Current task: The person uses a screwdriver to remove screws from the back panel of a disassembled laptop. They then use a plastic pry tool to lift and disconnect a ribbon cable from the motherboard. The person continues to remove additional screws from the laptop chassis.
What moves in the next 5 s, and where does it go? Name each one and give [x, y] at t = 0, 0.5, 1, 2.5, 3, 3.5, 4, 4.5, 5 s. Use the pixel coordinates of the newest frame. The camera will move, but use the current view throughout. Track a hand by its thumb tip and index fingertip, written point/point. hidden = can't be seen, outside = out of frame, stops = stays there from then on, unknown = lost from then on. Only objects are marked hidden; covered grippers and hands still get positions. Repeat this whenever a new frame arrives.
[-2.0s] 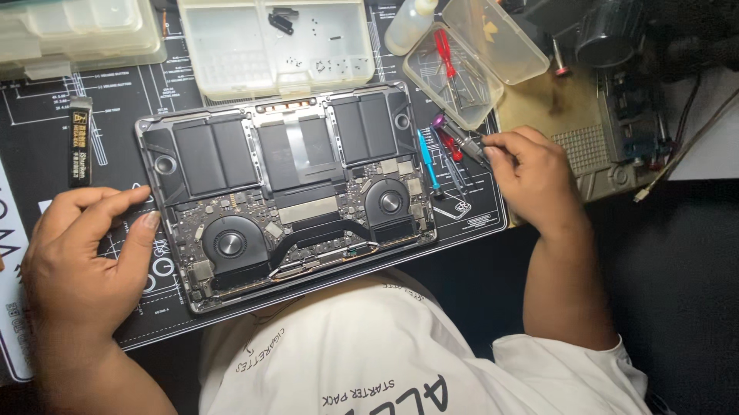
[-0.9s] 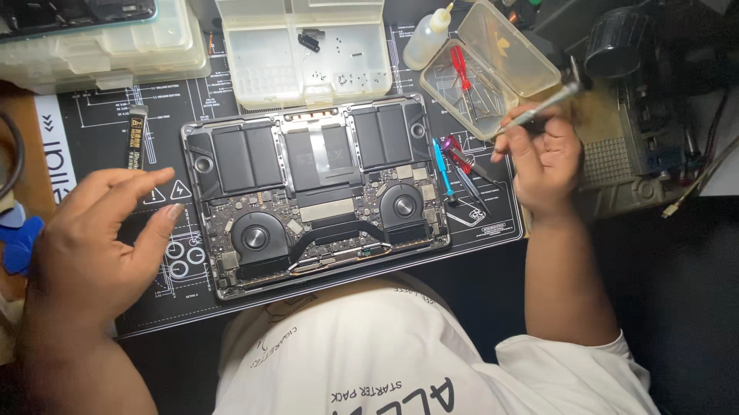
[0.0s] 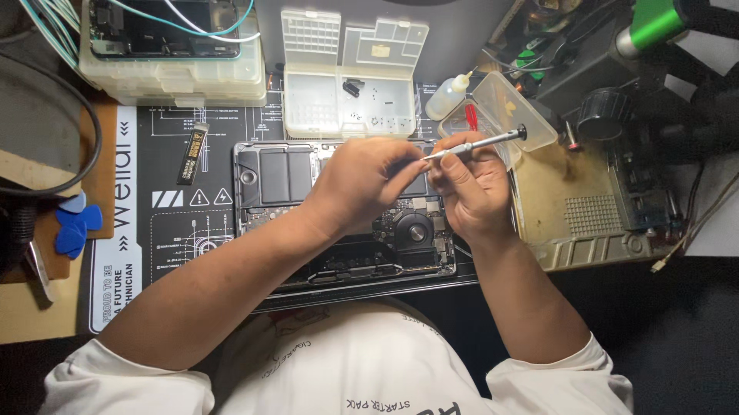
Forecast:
silver precision screwdriver with black cap: [476, 144] [575, 184] [514, 199] [460, 167] [470, 170] [473, 176] [481, 176] [530, 230] [490, 248]
left hand: [418, 161]/[423, 159] [402, 182]/[408, 178] [476, 183]/[471, 181] [413, 171]/[420, 173] [420, 174]/[420, 179] [425, 177]/[423, 182] [435, 190]/[427, 195] [233, 188]/[230, 165] [227, 199]/[222, 169]
right hand: [448, 153]/[448, 146] [558, 187]/[546, 177] [507, 195]/[508, 191] [476, 161]/[447, 162] [475, 167]/[456, 161] [457, 179]/[449, 168] [454, 184]/[523, 144] [514, 235]/[572, 209] [477, 255]/[521, 227]

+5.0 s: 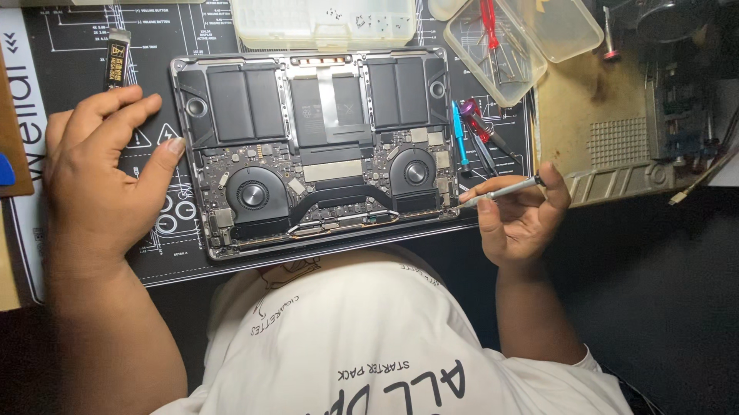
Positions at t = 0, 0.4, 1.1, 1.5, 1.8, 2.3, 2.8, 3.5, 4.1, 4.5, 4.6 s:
silver precision screwdriver with black cap: [503, 191] [498, 196] [483, 220] [487, 222] [482, 218] [485, 216] [488, 210] [490, 211] [530, 184] outside outside
left hand: [173, 141]/[158, 100] [175, 141]/[160, 104] [173, 139]/[160, 105] [198, 145]/[173, 84] [185, 138]/[179, 95] [187, 138]/[181, 93] [186, 139]/[179, 93] [187, 138]/[178, 92] [188, 138]/[177, 93] [185, 143]/[166, 90] [181, 143]/[163, 91]
right hand: [486, 200]/[545, 166] [481, 205]/[536, 174] [475, 226]/[500, 225] [479, 225]/[496, 220] [481, 225]/[504, 222] [487, 228]/[504, 214] [479, 221]/[513, 208] [476, 215]/[528, 200] [494, 194]/[591, 186] [363, 7]/outside outside

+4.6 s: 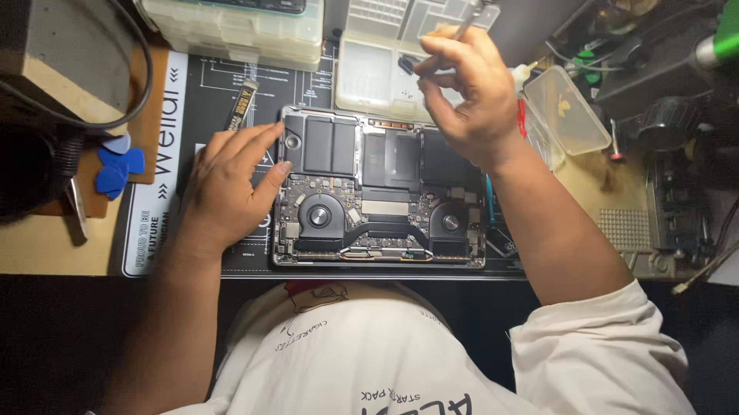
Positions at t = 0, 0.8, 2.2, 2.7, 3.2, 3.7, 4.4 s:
silver precision screwdriver with black cap: [462, 28] [498, 63] [514, 253] [506, 266] [521, 264] [515, 259] [509, 266]
right hand: [428, 76]/[426, 45] [470, 88]/[458, 66] [495, 263]/[555, 245] [497, 272]/[523, 268] [509, 264]/[546, 263] [504, 261]/[542, 257] [494, 264]/[538, 268]

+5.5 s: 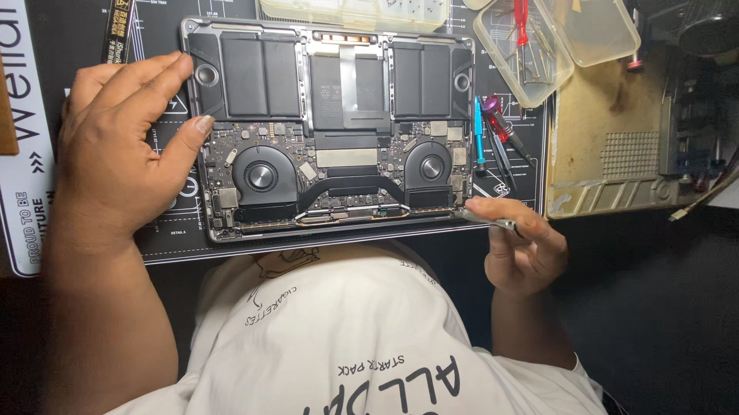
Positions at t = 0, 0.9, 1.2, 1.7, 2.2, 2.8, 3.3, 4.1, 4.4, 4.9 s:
silver precision screwdriver with black cap: [490, 220] [489, 223] [493, 222] [491, 221] [506, 210] [478, 18] outside [259, 211] [233, 229] [225, 253]
right hand: [491, 233]/[523, 225] [474, 226]/[528, 230] [475, 223]/[534, 225] [473, 225]/[533, 227] [484, 216]/[558, 207] [430, 61]/[419, 58] outside [271, 221]/[268, 189] [247, 241]/[222, 209] [233, 247]/[194, 263]

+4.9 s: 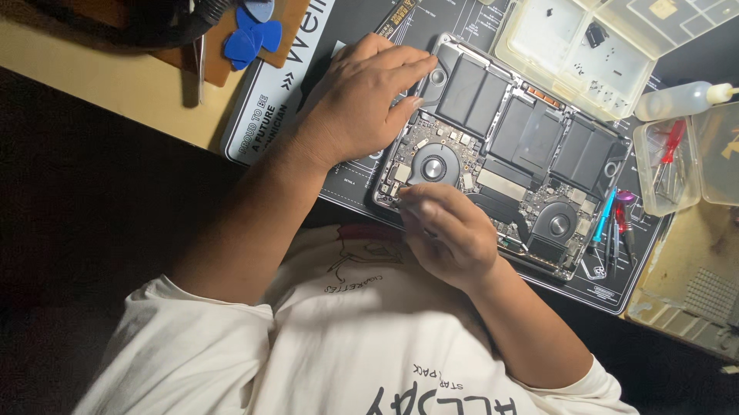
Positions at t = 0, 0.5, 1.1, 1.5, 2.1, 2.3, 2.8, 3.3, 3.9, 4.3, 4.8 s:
silver precision screwdriver with black cap: [425, 211] [419, 215] [425, 208] [419, 206] [425, 199] [424, 197] [425, 196] [425, 195] outside outside [477, 174]
right hand: [410, 211]/[429, 205] [425, 215]/[418, 207] [427, 201]/[415, 192] [414, 211]/[412, 202] [406, 210]/[404, 199] [400, 214]/[406, 197] [404, 226]/[400, 212] [418, 207]/[447, 177] outside outside [453, 193]/[534, 155]

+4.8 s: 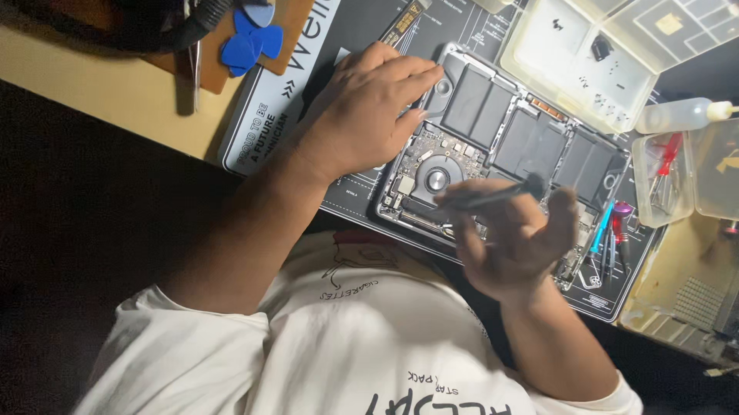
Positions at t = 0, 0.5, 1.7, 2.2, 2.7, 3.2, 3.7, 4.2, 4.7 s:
silver precision screwdriver with black cap: [491, 197] [429, 204] [422, 217] [426, 215] [425, 209] [417, 213] [630, 112] outside [676, 45]
right hand: [462, 211]/[556, 185] [413, 218]/[459, 185] [409, 222]/[413, 214] [408, 224]/[413, 214] [406, 228]/[417, 211] [411, 218]/[429, 198] [571, 115]/[582, 119] [602, 13]/outside [666, 65]/[694, 18]

